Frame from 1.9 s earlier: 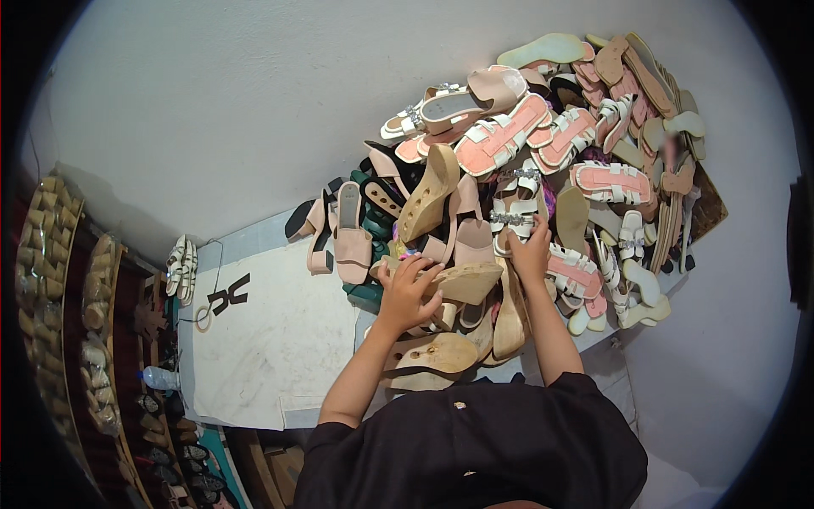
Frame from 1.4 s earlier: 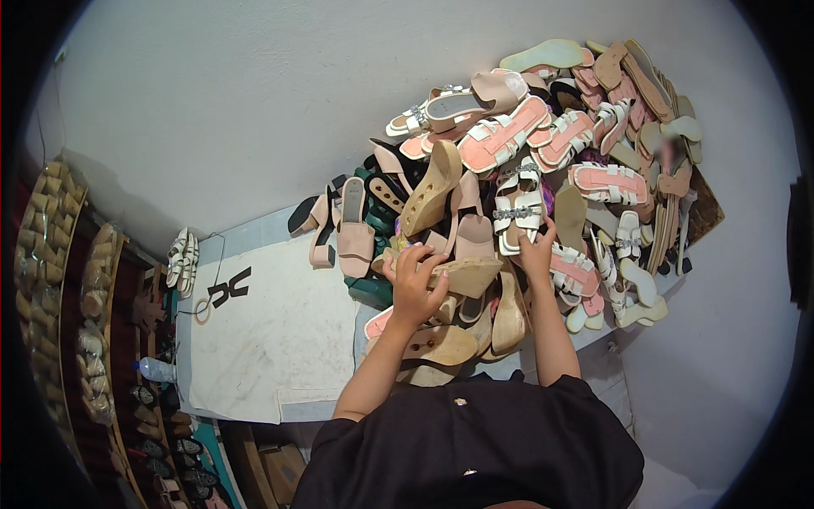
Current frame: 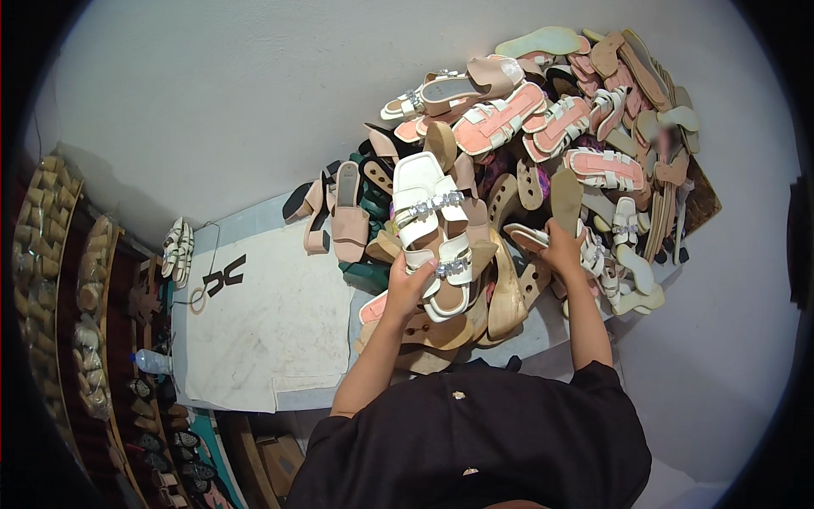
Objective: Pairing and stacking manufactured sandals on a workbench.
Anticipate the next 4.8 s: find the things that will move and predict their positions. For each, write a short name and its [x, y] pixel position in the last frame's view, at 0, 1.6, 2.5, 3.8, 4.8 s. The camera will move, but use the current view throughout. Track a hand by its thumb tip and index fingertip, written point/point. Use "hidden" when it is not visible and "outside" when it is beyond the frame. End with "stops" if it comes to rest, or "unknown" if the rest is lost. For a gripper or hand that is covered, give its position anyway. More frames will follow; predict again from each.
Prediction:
pair of white chain sandals: hidden [214, 331] [188, 332] [189, 248] [176, 253]
pair of white chain sandals: [537, 242] [217, 342] [186, 329] [182, 240] [168, 243]
right hand: [543, 249]/[548, 232] [240, 378]/[252, 329] [196, 346]/[205, 317] [179, 241]/[201, 235] [174, 254]/[171, 237]

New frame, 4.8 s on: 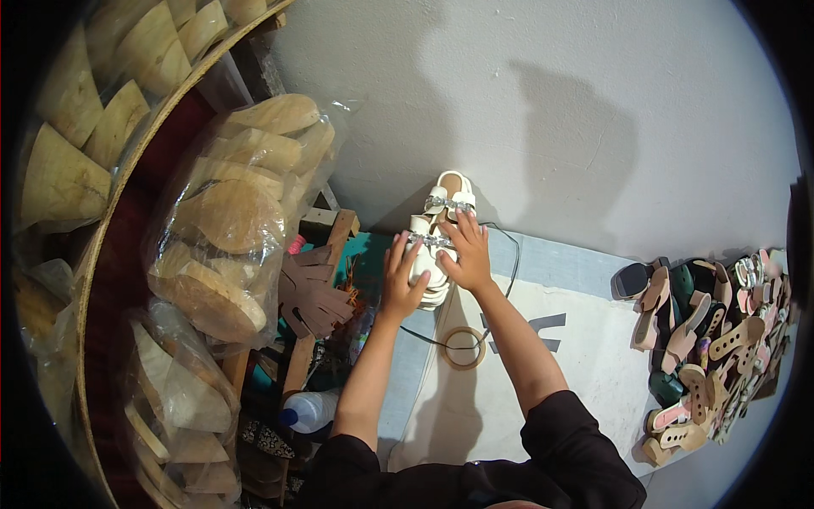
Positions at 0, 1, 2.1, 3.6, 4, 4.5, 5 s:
pair of white chain sandals: [747, 271] [747, 271] [747, 271] [747, 271] [746, 271] [753, 277] [768, 337]
left hand: [429, 270]/[422, 242] [432, 292]/[426, 267] [496, 412]/[503, 398] [707, 344]/[721, 327] [716, 281]/[729, 264] [729, 270]/[737, 263] [723, 364]/[730, 349]
right hand: [440, 254]/[444, 222] [454, 272]/[456, 239] [621, 436]/[644, 423] [742, 345]/[754, 328] [752, 295]/[757, 281] [753, 298]/[757, 283] [757, 338]/[757, 314]

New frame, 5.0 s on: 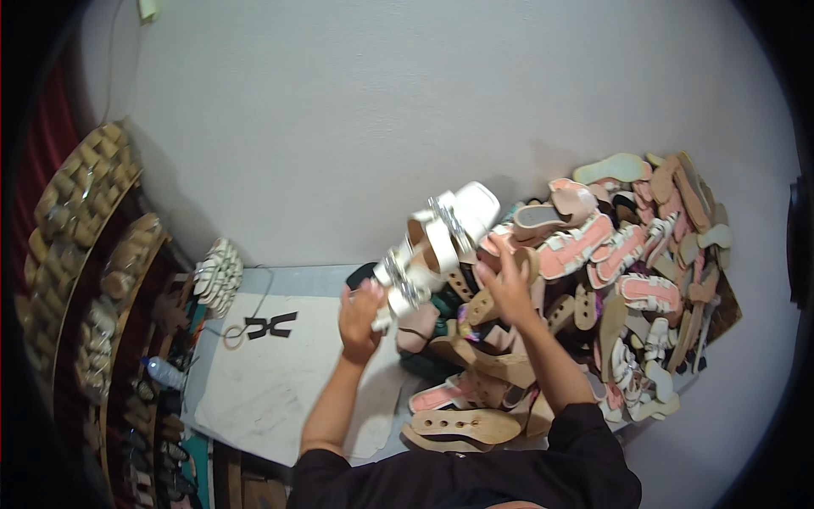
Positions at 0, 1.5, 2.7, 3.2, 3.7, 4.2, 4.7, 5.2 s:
pair of white chain sandals: [430, 252] [263, 426] [212, 266] [226, 262] [206, 263] stops
left hand: [381, 310]/[382, 291] [238, 416]/[253, 413] [204, 284]/[199, 271] [219, 278]/[213, 266] [201, 287]/[190, 272] [233, 367]/[237, 363] [318, 428]/[309, 412] unknown
right hand: [481, 270]/[489, 244] [282, 433]/[280, 413] [205, 275]/[224, 256] [220, 268]/[237, 252] [224, 294]/[238, 277] [284, 379]/[294, 371] [388, 498]/[402, 489] outside

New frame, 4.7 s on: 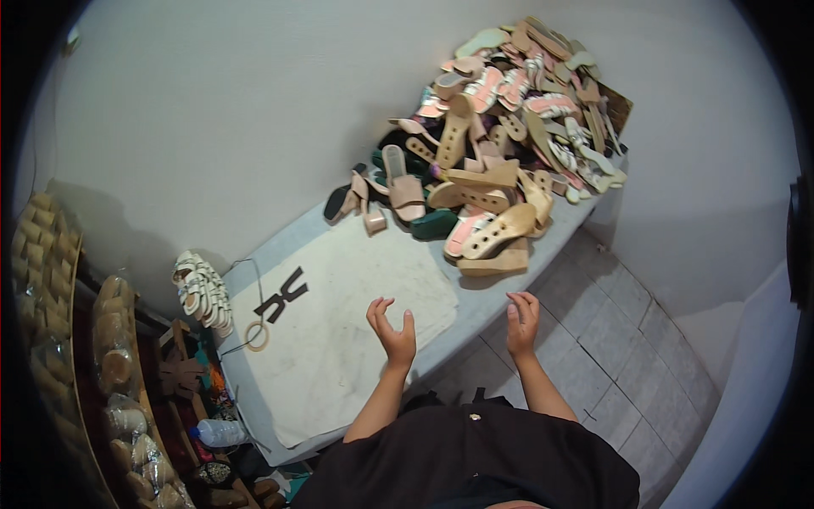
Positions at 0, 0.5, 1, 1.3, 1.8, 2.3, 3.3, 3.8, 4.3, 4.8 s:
pair of white chain sandals: [572, 162] [572, 162] [572, 162] [572, 162] [565, 169] [570, 162] [550, 186] [515, 263] [457, 319] [370, 322]
right hand: [507, 310]/[507, 298] [572, 283]/[577, 272] [582, 228]/[585, 215] [588, 217]/[595, 198] [580, 203]/[583, 182] [582, 197]/[590, 171] [568, 216]/[560, 178] [539, 263]/[515, 261] [497, 325]/[472, 321] [427, 345]/[395, 325]

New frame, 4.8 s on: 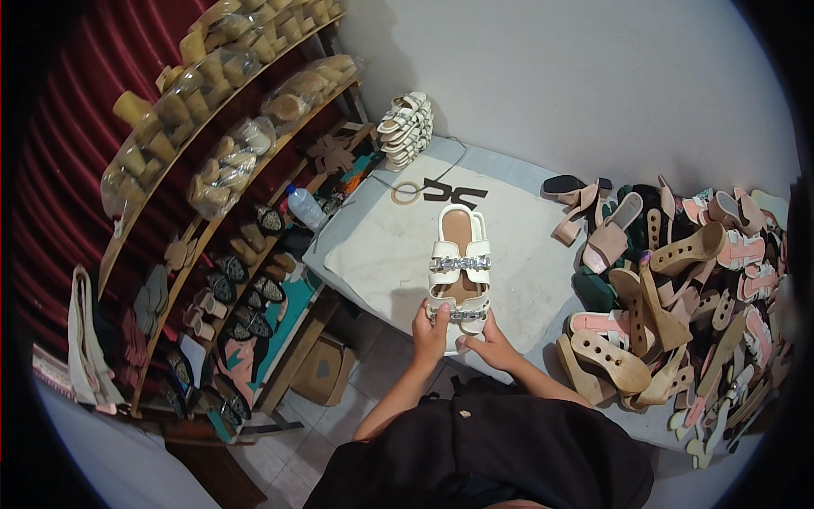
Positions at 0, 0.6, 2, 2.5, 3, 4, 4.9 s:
pair of white chain sandals: [459, 277] [440, 178] [403, 110] stops
left hand: [446, 306]/[445, 299] [418, 228]/[424, 222] [397, 135]/[387, 125] [389, 192]/[390, 188] [445, 229]/[442, 206] [551, 282]/[560, 262] [594, 264]/[601, 254]
right hand: [462, 340]/[471, 302] [433, 238]/[435, 236] [408, 139]/[424, 132] [416, 189]/[427, 185] [496, 266]/[524, 255] [683, 232]/[684, 222] [701, 208]/[697, 196]

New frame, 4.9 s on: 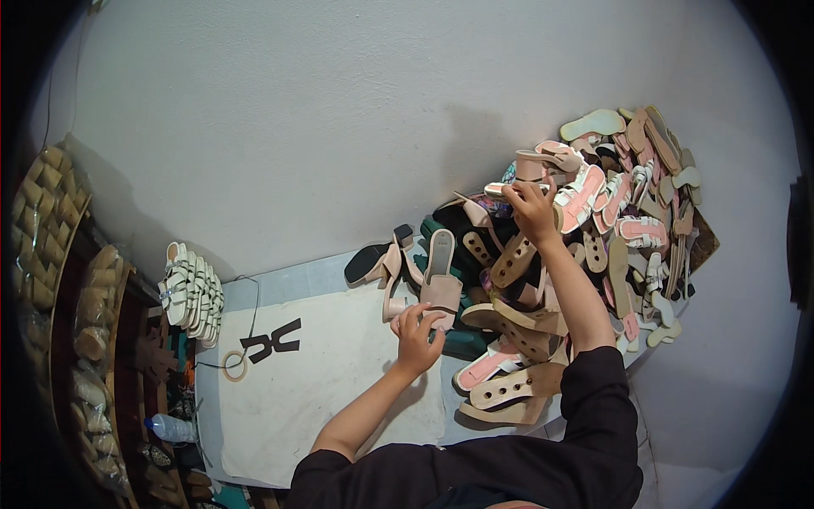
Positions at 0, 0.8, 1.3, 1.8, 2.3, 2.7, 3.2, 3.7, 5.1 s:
pair of white chain sandals: [515, 190] [419, 305] [392, 407] [381, 426] [375, 426] [377, 430] [331, 411] [190, 316] [162, 284]
left hand: [441, 331]/[442, 319] [408, 360]/[369, 308] [379, 441]/[347, 403] [375, 454]/[336, 422] [369, 449]/[332, 425] [357, 437]/[341, 429] [336, 436]/[320, 431] [206, 359]/[200, 354] [176, 300]/[162, 292]
right hand: [519, 198]/[509, 191] [469, 256]/[463, 244] [445, 366]/[438, 368] [421, 415]/[424, 382] [425, 420]/[413, 390] [422, 418]/[411, 385] [379, 403]/[389, 381] [221, 356]/[230, 345] [178, 300]/[193, 278]

